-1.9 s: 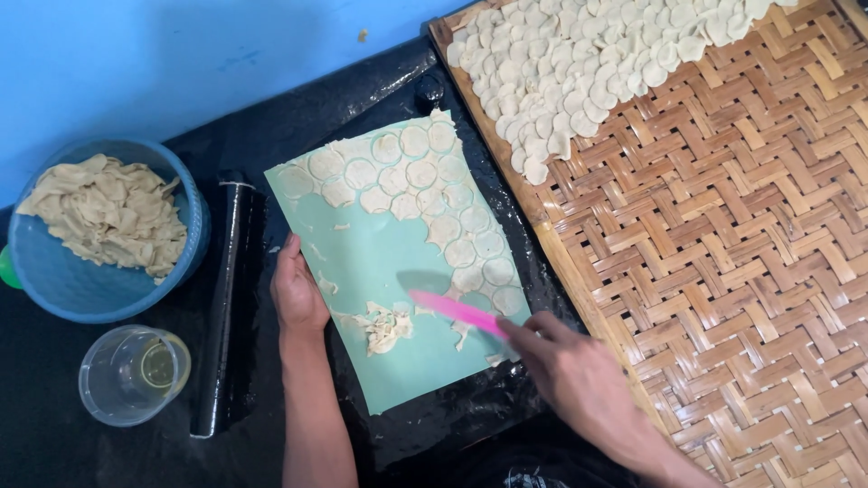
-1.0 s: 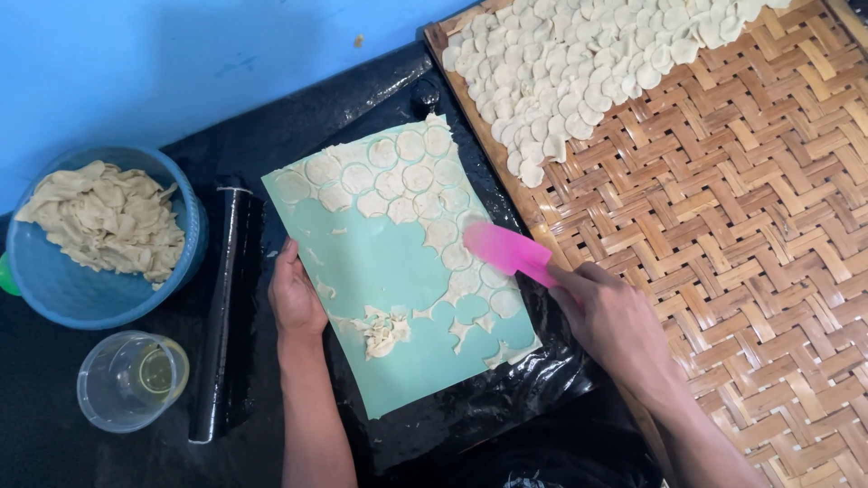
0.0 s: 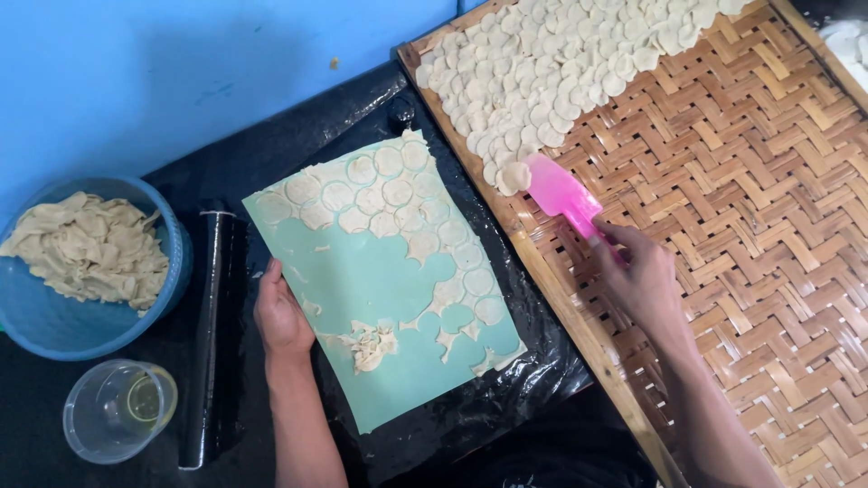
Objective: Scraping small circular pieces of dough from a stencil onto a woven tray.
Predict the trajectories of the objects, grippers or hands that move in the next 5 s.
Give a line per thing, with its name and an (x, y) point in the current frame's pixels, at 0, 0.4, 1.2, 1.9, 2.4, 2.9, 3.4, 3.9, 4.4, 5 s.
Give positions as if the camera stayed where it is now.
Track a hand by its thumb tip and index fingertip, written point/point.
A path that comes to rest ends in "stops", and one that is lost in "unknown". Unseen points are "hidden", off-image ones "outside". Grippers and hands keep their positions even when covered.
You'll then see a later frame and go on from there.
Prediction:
pink spatula: (564, 195) (565, 181) (480, 297) (463, 318) (512, 277) (496, 281) (424, 341) (508, 289) (496, 292) (523, 249)
small dough circle: (449, 291) (449, 291) (449, 291) (449, 291) (449, 291) (449, 291) (449, 291) (449, 291) (449, 291) (477, 239)
right hand: (596, 243)/(597, 226) (596, 236)/(595, 212) (535, 332)/(523, 302) (518, 349)/(505, 328) (559, 324)/(556, 297) (547, 320)/(540, 295) (483, 362)/(473, 342) (552, 335)/(550, 310) (541, 325)/(537, 306) (572, 299)/(562, 285)

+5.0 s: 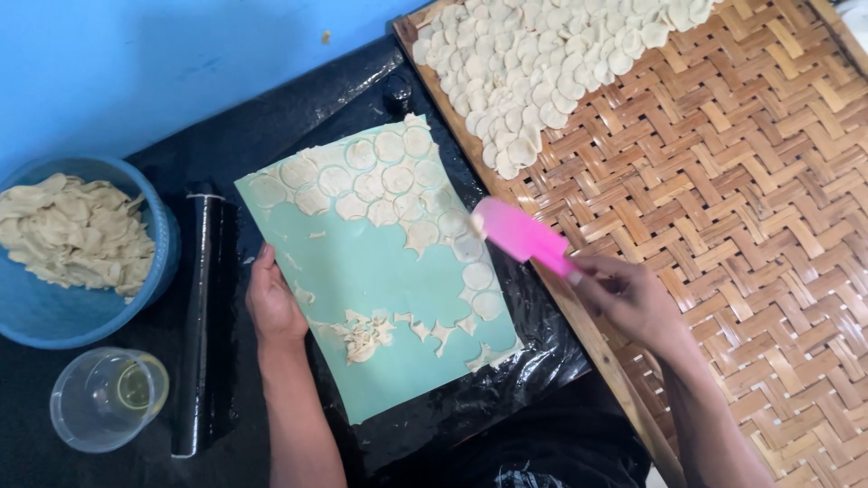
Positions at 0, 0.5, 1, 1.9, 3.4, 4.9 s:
pink spatula: (523, 236) (579, 166) (603, 147) (546, 243) (522, 237) (508, 244)
mint green stencil sheet: (378, 268) (378, 271) (378, 271) (372, 208) (353, 213) (356, 216)
small dough circle: (477, 225) (543, 137) stops
small dough circle: (487, 305) (487, 305) (487, 305) (487, 305) (487, 305) (463, 227)
left hand: (264, 248)/(289, 225) (265, 247)/(290, 223) (265, 246)/(288, 221) (253, 205)/(277, 179) (236, 217)/(255, 184) (238, 219)/(257, 188)
right hand: (572, 287)/(563, 273) (608, 215)/(605, 206) (624, 205)/(630, 184) (582, 292)/(586, 267) (558, 284)/(558, 256) (563, 290)/(556, 274)

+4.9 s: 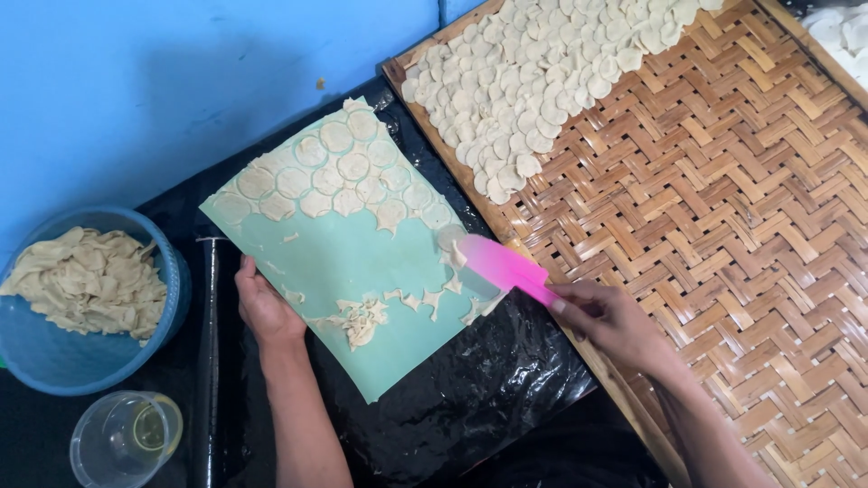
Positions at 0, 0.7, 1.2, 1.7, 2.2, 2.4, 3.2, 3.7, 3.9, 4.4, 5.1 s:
pink spatula: (503, 267) (570, 179) (591, 171) (511, 254) (508, 253) (498, 253) (517, 224) (583, 174) (593, 180) (534, 212) (488, 231)
small dough circle: (457, 253) (531, 153) stops
small dough circle: (450, 239) (450, 239) (450, 239) (450, 239) (450, 239) (450, 239) (470, 197) (550, 143) (544, 153) stops
right hand: (560, 309)/(552, 294) (602, 226)/(600, 216) (620, 227)/(626, 207) (548, 298)/(549, 271) (540, 292)/(544, 274) (532, 290)/(538, 280) (556, 279)/(545, 261) (612, 226)/(612, 212) (615, 231)/(618, 214) (580, 259)/(577, 237) (515, 273)/(522, 250)

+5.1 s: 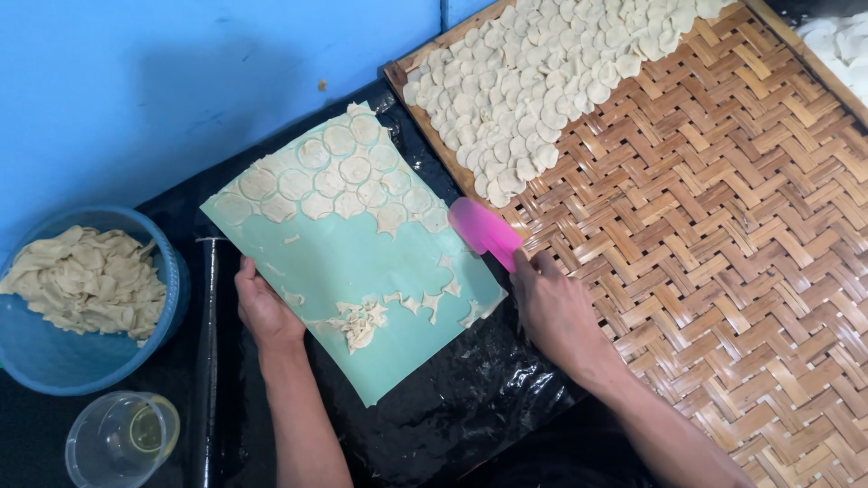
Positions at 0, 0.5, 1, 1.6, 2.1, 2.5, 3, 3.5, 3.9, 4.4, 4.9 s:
pink spatula: (487, 233) (475, 234) (505, 214) (592, 168) (590, 173) (464, 233) (426, 245) (434, 245) (424, 228) (416, 291) (457, 237)
mint green stencil sheet: (355, 253) (356, 253) (354, 254) (355, 256) (354, 254) (364, 260) (366, 263) stops
small dough circle: (435, 218) (436, 216) (458, 191) (554, 141) stops
right hand: (514, 276)/(521, 253) (510, 274)/(508, 257) (546, 270)/(535, 258) (612, 218)/(612, 205) (618, 231)/(623, 211) (504, 277)/(502, 258) (478, 283)/(466, 262) (484, 291)/(473, 273) (466, 270)/(459, 247) (478, 322)/(461, 305) (492, 278)/(489, 256)

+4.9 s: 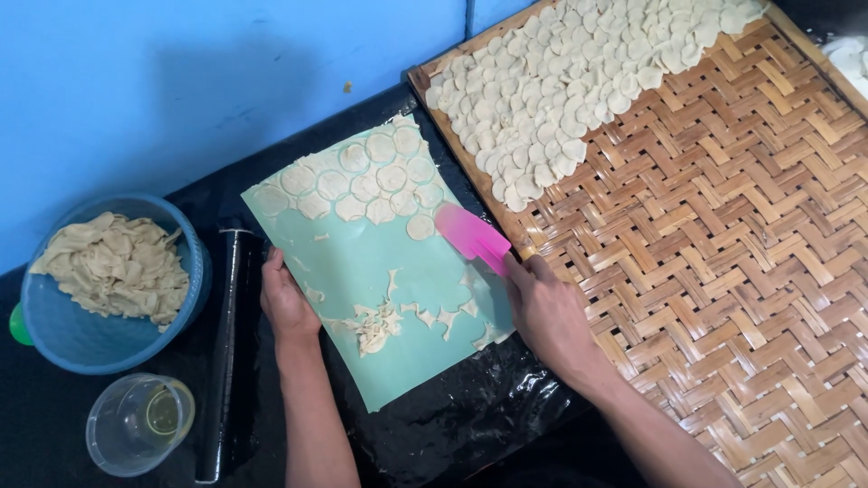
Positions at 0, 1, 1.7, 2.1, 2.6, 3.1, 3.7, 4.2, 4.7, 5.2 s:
pink spatula: (475, 237) (453, 244) (466, 252) (471, 252) (476, 243) (491, 255) (486, 265) (491, 286) stops
small dough circle: (420, 226) (404, 233) (408, 242) (408, 242) (419, 237) (427, 238) (433, 249) (435, 268) (437, 268) (430, 261)
left hand: (272, 251)/(291, 227) (272, 251)/(291, 229) (272, 250)/(291, 226) (271, 250)/(291, 227) (274, 251)/(291, 227) (274, 251)/(292, 227) (277, 250)/(293, 227) (288, 247)/(265, 230) (430, 266)/(429, 255) (419, 255)/(414, 253)
right hand: (508, 280)/(506, 257) (499, 283)/(491, 272) (507, 287)/(505, 266) (512, 291)/(511, 273) (512, 285)/(515, 264) (529, 299)/(531, 277) (525, 297)/(527, 278) (534, 322)/(532, 298) (530, 328)/(530, 303) (531, 330)/(535, 306)

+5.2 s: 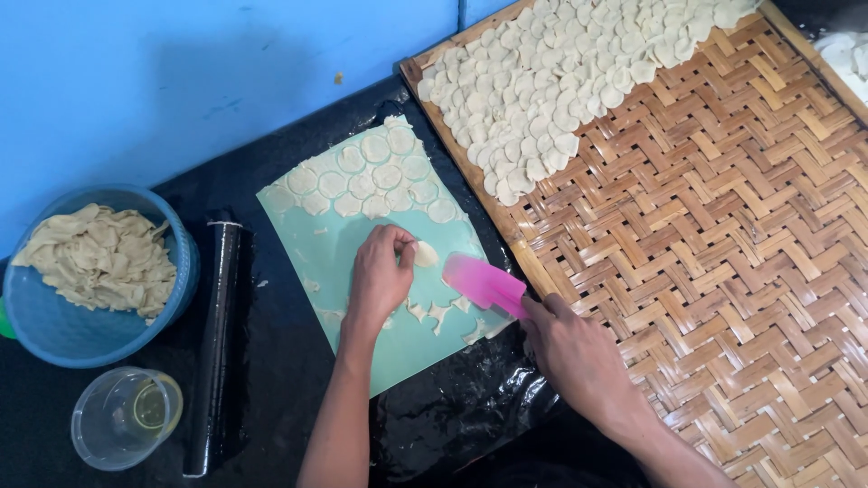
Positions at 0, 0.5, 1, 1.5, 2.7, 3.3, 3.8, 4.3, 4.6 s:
pink spatula: (487, 283) (499, 262) (483, 249) (441, 251) (616, 158) (630, 144) (521, 226) (517, 226) (515, 223)
mint green stencil sheet: (388, 258) (388, 258) (388, 258) (388, 258) (403, 271) (398, 270) (394, 261) (405, 262) (403, 259)
small dough circle: (425, 253) (411, 245) (410, 244) (400, 242) (585, 126) stops
left hand: (414, 248)/(409, 245) (398, 241)/(395, 235) (303, 248)/(290, 240) (279, 259)/(284, 264) (292, 245)/(307, 219) (296, 256)/(315, 237) (288, 255)/(313, 233) (297, 258)/(323, 242) (293, 260)/(318, 241)
right hand: (525, 323)/(529, 300) (540, 305)/(539, 281) (520, 286)/(521, 265) (486, 280)/(488, 268) (638, 208)/(646, 190) (652, 205)/(657, 180) (560, 281)/(557, 252) (550, 282)/(549, 253) (549, 278)/(548, 250)

